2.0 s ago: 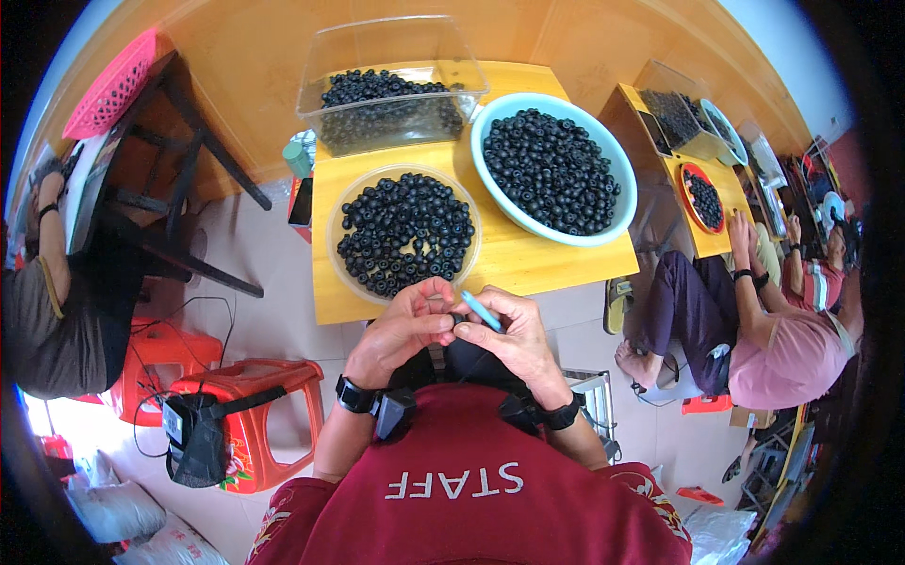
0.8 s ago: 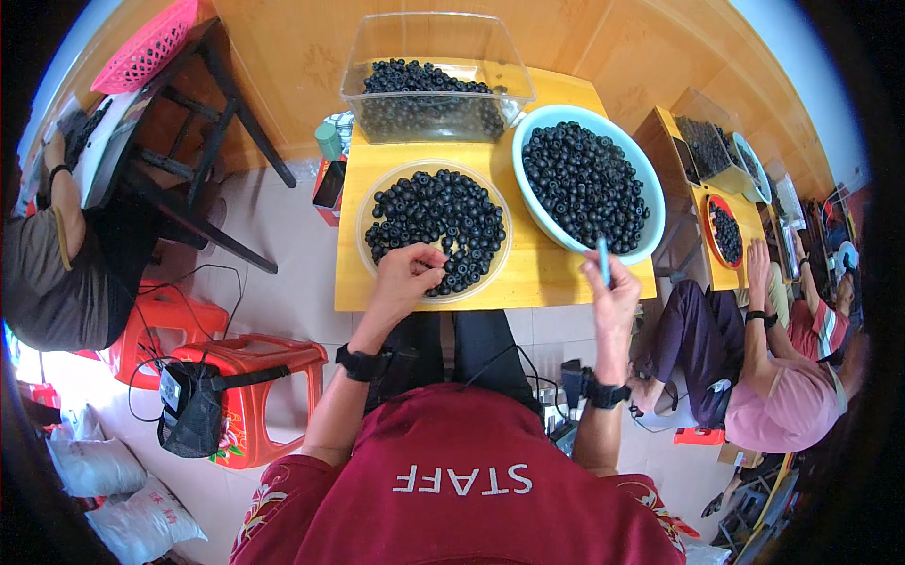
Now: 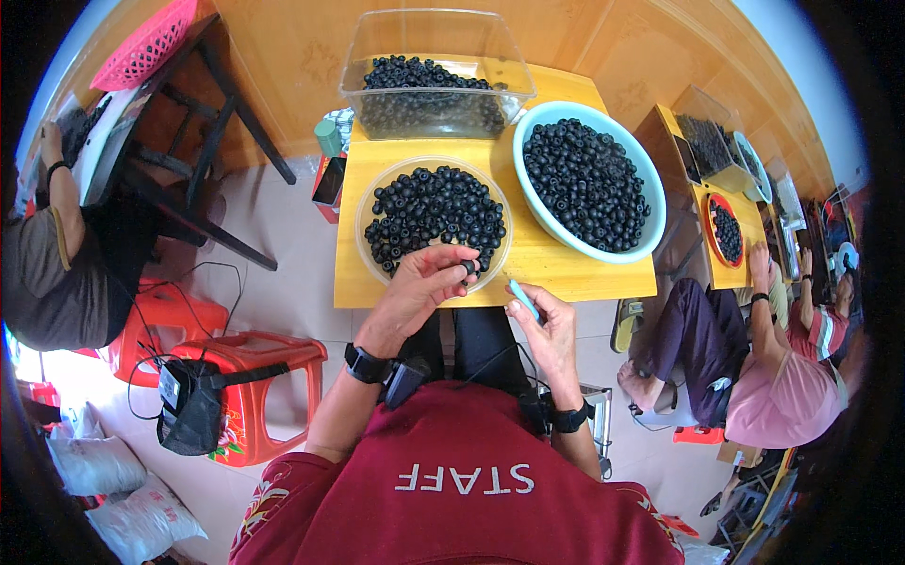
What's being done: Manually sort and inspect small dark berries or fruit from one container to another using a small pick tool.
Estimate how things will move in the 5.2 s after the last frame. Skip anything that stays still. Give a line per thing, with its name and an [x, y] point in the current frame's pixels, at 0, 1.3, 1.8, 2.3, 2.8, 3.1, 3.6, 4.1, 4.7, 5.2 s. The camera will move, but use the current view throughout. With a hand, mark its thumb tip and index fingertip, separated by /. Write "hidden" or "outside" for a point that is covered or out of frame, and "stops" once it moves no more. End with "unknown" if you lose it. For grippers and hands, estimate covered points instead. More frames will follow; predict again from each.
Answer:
light blue pick tool: [523, 298] [537, 283] [530, 303] [517, 299] [621, 237] [671, 197] [613, 273] [557, 294] [512, 304] [498, 308]
small dark berry: [468, 267] [483, 321] [486, 300] [488, 312] hidden hidden hidden hidden hidden hidden
left hand: [463, 271]/[469, 253] [474, 305]/[474, 294] [477, 301]/[478, 286] [481, 310]/[479, 293] [460, 293]/[457, 279] [447, 286]/[447, 279] [425, 261]/[426, 255] [448, 280]/[447, 267] [457, 283]/[463, 266] [464, 292]/[469, 276]
right hand: [513, 303]/[512, 293] [531, 295]/[534, 285] [504, 314]/[513, 292] [492, 314]/[493, 303] [599, 246]/[604, 235] [655, 206]/[665, 191] [598, 272]/[604, 259] [550, 295]/[551, 285] [509, 309]/[509, 296] [493, 315]/[496, 303]

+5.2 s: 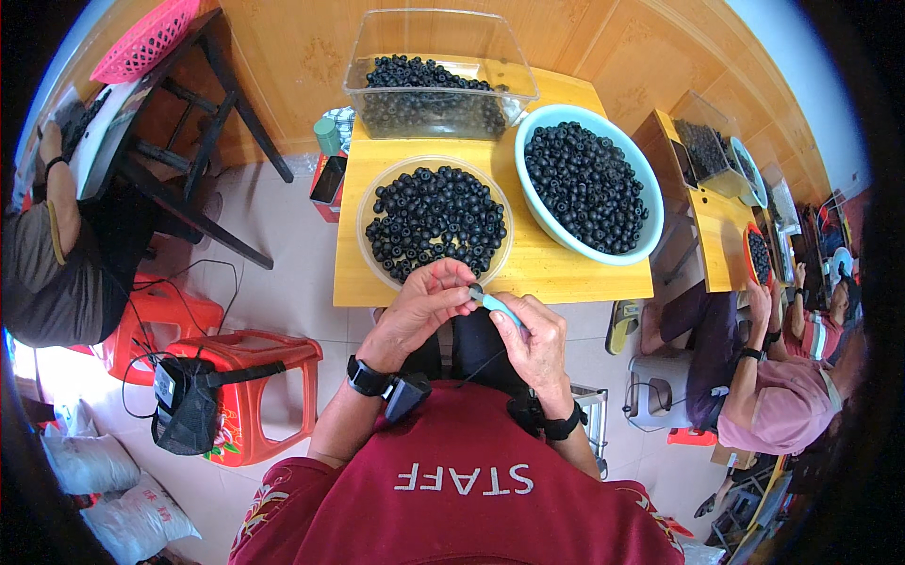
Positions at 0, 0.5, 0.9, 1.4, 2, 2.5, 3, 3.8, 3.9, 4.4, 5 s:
light blue pick tool: [499, 308] [506, 312] [544, 291] [521, 310] [525, 307] [614, 253] [485, 329] [472, 338] [470, 336] [493, 334] [499, 331]
small dark berry: [475, 291] [482, 295] [492, 313] [493, 319] [498, 320] hidden hidden hidden hidden hidden hidden
left hand: [466, 291]/[471, 276] [471, 294]/[472, 285] [484, 314]/[482, 302] [487, 318]/[484, 303] [479, 315]/[479, 294] [437, 265]/[428, 255] [433, 261]/[426, 257] [428, 257]/[423, 256] [429, 260]/[424, 258] [456, 272]/[461, 257] [466, 281]/[471, 264]
right hand: [495, 314]/[498, 303] [501, 316]/[503, 304] [544, 299]/[547, 291] [493, 323]/[496, 310] [503, 324]/[505, 310] [594, 254]/[605, 236] [479, 333]/[481, 321] [480, 346]/[478, 340] [476, 344]/[473, 339] [492, 337]/[491, 328] [497, 337]/[497, 330]

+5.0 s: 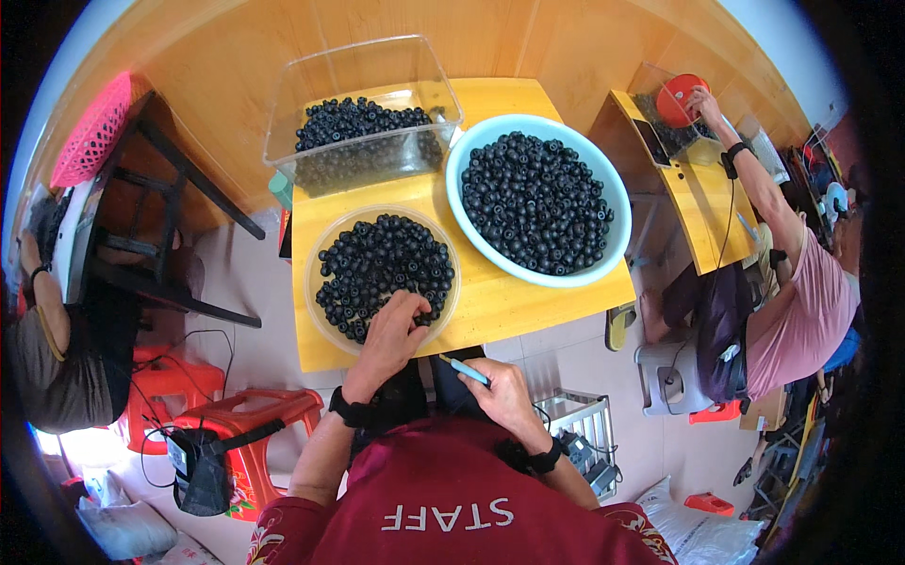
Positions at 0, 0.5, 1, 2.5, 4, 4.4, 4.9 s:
light blue pick tool: [467, 370] [496, 345] [461, 345] [487, 323] [571, 241] [539, 293] [530, 310]
small dark berry: hidden [424, 310] [416, 335] [415, 358] hidden hidden hidden
left hand: [423, 327]/[424, 310] [419, 314]/[423, 305] [406, 333]/[416, 322] [406, 360]/[403, 349] [376, 306]/[373, 290] [404, 260]/[408, 242] [408, 303]/[398, 297]
right hand: [466, 377]/[464, 369] [480, 353]/[479, 344] [457, 355]/[455, 345] [485, 332]/[490, 325] [552, 248]/[556, 229] [523, 300]/[520, 293] [513, 317]/[511, 310]

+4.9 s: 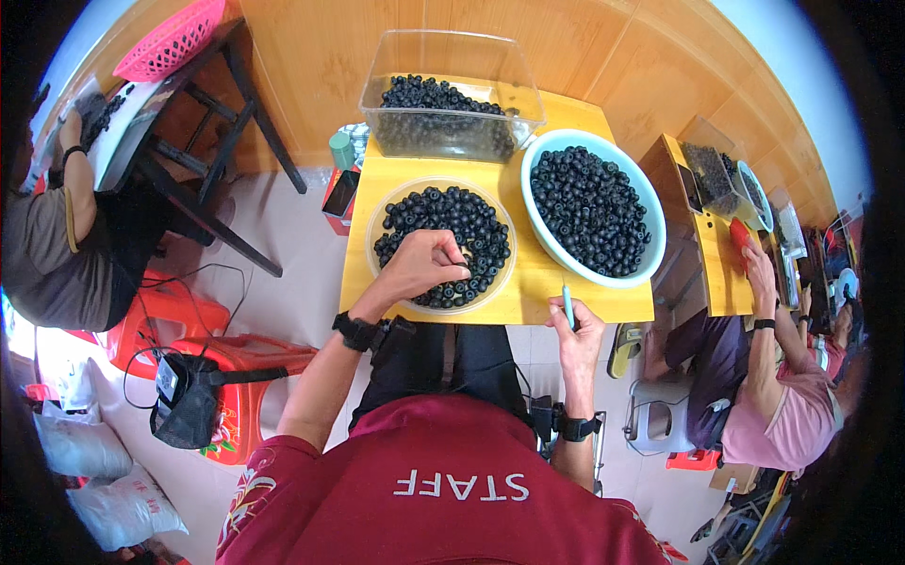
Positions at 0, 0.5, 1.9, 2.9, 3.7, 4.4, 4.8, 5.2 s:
light blue pick tool: [568, 305] [533, 312] [515, 305] [501, 324] [513, 324] [544, 308] [651, 229] [602, 290]
small dark berry: hidden [458, 287] [474, 313] [476, 307] [489, 329] [525, 307] hidden hidden
left hand: [464, 272]/[455, 264] [450, 279]/[468, 274] [464, 306]/[465, 298] [466, 302]/[469, 296] [480, 324]/[483, 306] [472, 314]/[470, 299] [434, 284]/[431, 273] [478, 265]/[484, 251]
right hand: [552, 308]/[551, 301] [518, 315]/[515, 307] [512, 312]/[516, 303] [497, 333]/[503, 320] [489, 340]/[492, 316] [527, 316]/[530, 305] [629, 237]/[644, 216] [585, 292]/[590, 280]

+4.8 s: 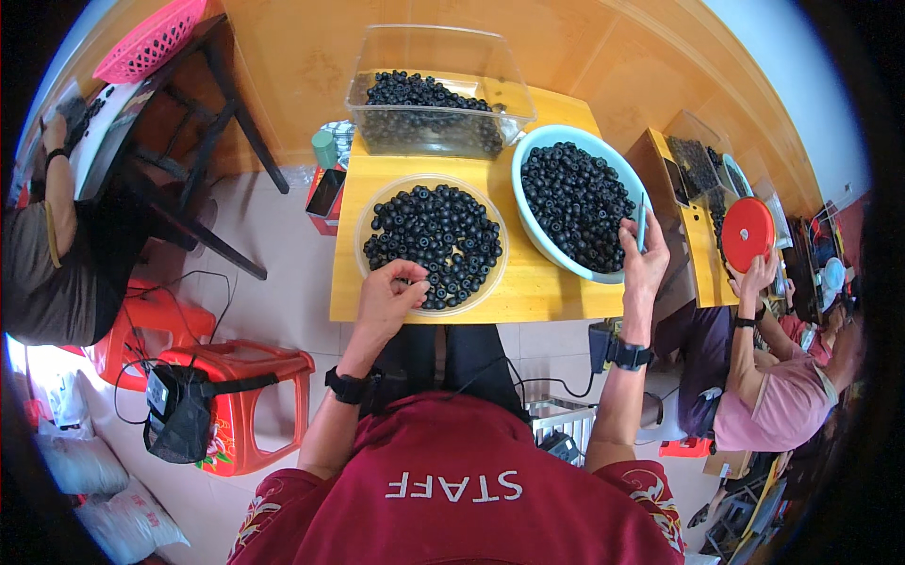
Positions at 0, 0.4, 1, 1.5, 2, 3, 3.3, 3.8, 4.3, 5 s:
light blue pick tool: [642, 223] [594, 285] [552, 304] [495, 317] [484, 319] [506, 320] [503, 318] [568, 288] [598, 259] [527, 307]
small dark berry: hidden hidden hidden [455, 293] [460, 302] [483, 325] [479, 336] [547, 291] hidden hidden
left hand: [425, 284]/[422, 273] [469, 264]/[475, 249] [468, 273]/[468, 265] [445, 289]/[453, 279] [450, 300]/[454, 291] [476, 321]/[472, 307] [475, 336]/[469, 318] [439, 292]/[435, 276] [442, 279]/[443, 265] [440, 281]/[442, 271]
right hand: [621, 231]/[635, 210] [577, 288]/[582, 275] [538, 307]/[538, 297] [490, 321]/[489, 308] [482, 325]/[482, 311] [489, 332]/[489, 310] [486, 338]/[479, 329] [547, 307]/[549, 289] [580, 260]/[594, 234] [517, 310]/[517, 301]

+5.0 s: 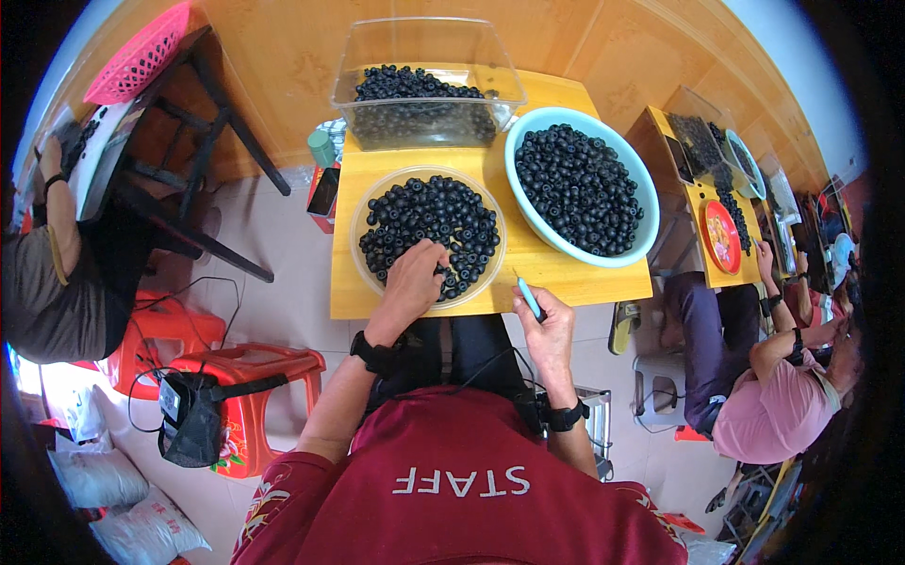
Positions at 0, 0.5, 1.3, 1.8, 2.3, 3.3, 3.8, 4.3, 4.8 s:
light blue pick tool: [529, 297] [523, 303] [490, 316] [493, 316] [530, 304] [508, 316] [533, 304] [648, 214] [548, 294]
small dark berry: hidden [434, 270] [463, 293] [463, 298] [473, 309] [483, 327] [514, 306] hidden hidden
left hand: [441, 275]/[442, 264] [434, 274]/[439, 262] [453, 293]/[457, 277] [453, 297]/[453, 286] [463, 311]/[464, 297] [474, 322]/[475, 304] [401, 257]/[402, 245] [403, 255]/[404, 244] [413, 254]/[416, 242]
right hand: [519, 300]/[518, 291] [517, 310]/[517, 301] [485, 321]/[487, 309] [485, 321]/[489, 308] [515, 310]/[519, 293] [484, 334]/[485, 321] [514, 314]/[515, 302] [633, 215]/[643, 200] [532, 297]/[531, 290]

